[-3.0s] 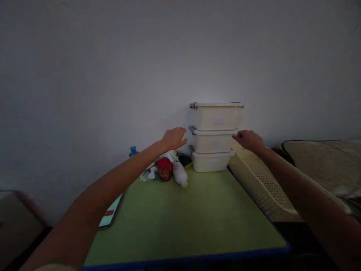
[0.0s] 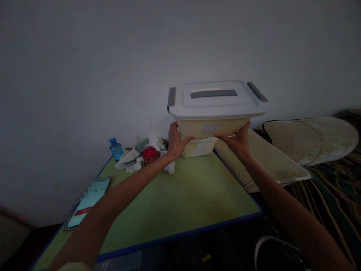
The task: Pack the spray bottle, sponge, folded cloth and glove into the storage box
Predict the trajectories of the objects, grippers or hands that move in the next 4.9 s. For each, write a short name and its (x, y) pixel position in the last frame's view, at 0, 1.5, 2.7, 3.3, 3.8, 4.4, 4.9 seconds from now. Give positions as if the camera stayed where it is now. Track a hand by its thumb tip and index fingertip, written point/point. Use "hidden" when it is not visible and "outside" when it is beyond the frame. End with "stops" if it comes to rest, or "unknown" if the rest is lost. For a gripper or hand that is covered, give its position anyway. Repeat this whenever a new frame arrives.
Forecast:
cream plastic storage box: (214, 127) (204, 181) (202, 179) stops
white box lid with grey handle: (215, 97) (203, 159) stops
left hand: (194, 135)/(180, 123) (189, 190)/(180, 173) (171, 149)/(170, 141) (178, 155)/(175, 142) (178, 155)/(174, 142) stops

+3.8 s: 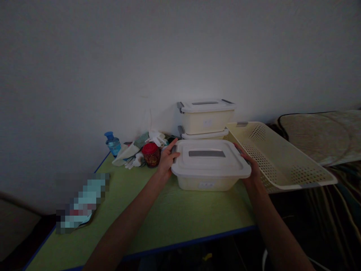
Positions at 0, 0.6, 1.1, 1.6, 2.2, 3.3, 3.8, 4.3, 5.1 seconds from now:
cream plastic storage box: (208, 181) (208, 180) (209, 180) (208, 179) (208, 167) stops
white box lid with grey handle: (208, 156) (208, 154) (208, 156) (208, 155) (207, 154) (209, 151) (216, 119) (212, 109) (206, 103)
left hand: (181, 154)/(177, 138) (179, 154)/(177, 138) (178, 154)/(178, 139) (173, 153)/(171, 143) (171, 152)/(170, 144) (179, 170)/(174, 152) (186, 139)/(180, 122) (191, 124)/(185, 112) (190, 112)/(186, 111)
right hand: (240, 153)/(231, 142) (246, 150)/(240, 140) (239, 154)/(233, 145) (240, 155)/(235, 146) (241, 153)/(237, 147) (244, 173)/(249, 156) (252, 137)/(258, 121) (242, 119)/(243, 110) (233, 106)/(231, 104)

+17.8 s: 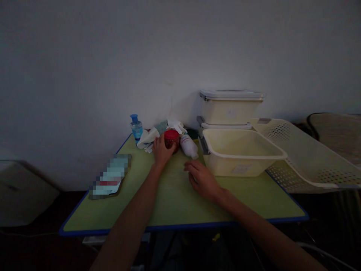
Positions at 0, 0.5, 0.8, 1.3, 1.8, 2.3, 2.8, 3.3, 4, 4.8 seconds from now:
white plastic bottle with label: (188, 145) (188, 145) (188, 145) (188, 145) (187, 149) (185, 154) (180, 151) (175, 147) (181, 145) (177, 143)
crumpled white glove: (151, 148) (160, 145) (159, 145) (155, 144) (151, 145) stops
left hand: (173, 144)/(164, 132) (168, 147)/(160, 137) (161, 148)/(157, 144) (154, 147)/(149, 143) (175, 158)/(182, 142) (179, 159)/(186, 146) (182, 157)/(181, 142) (182, 152)/(170, 139) (184, 154)/(178, 142) (182, 152)/(176, 145)
right hand: (192, 173)/(184, 171) (189, 158)/(188, 144) (189, 156)/(192, 142) (190, 155)/(193, 144) (187, 160)/(190, 145) (187, 169)/(182, 152) (181, 164)/(182, 144) (181, 159)/(188, 140) (177, 163)/(181, 148) (177, 161)/(180, 146)

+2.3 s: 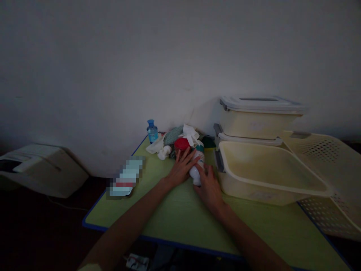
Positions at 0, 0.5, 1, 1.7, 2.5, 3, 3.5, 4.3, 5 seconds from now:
white plastic bottle with label: (197, 166) (193, 165) (187, 158) (194, 157) (190, 154) stops
left hand: (190, 170)/(199, 157) (194, 170)/(194, 154) (194, 167)/(183, 150) (196, 168)/(191, 153) (194, 165)/(189, 155) (195, 164)/(188, 156) (195, 165)/(186, 155) stops
right hand: (198, 182)/(194, 164) (192, 178)/(195, 159) (193, 171)/(201, 152) (188, 175)/(193, 159) (188, 174)/(193, 157) (185, 177)/(192, 158) stops

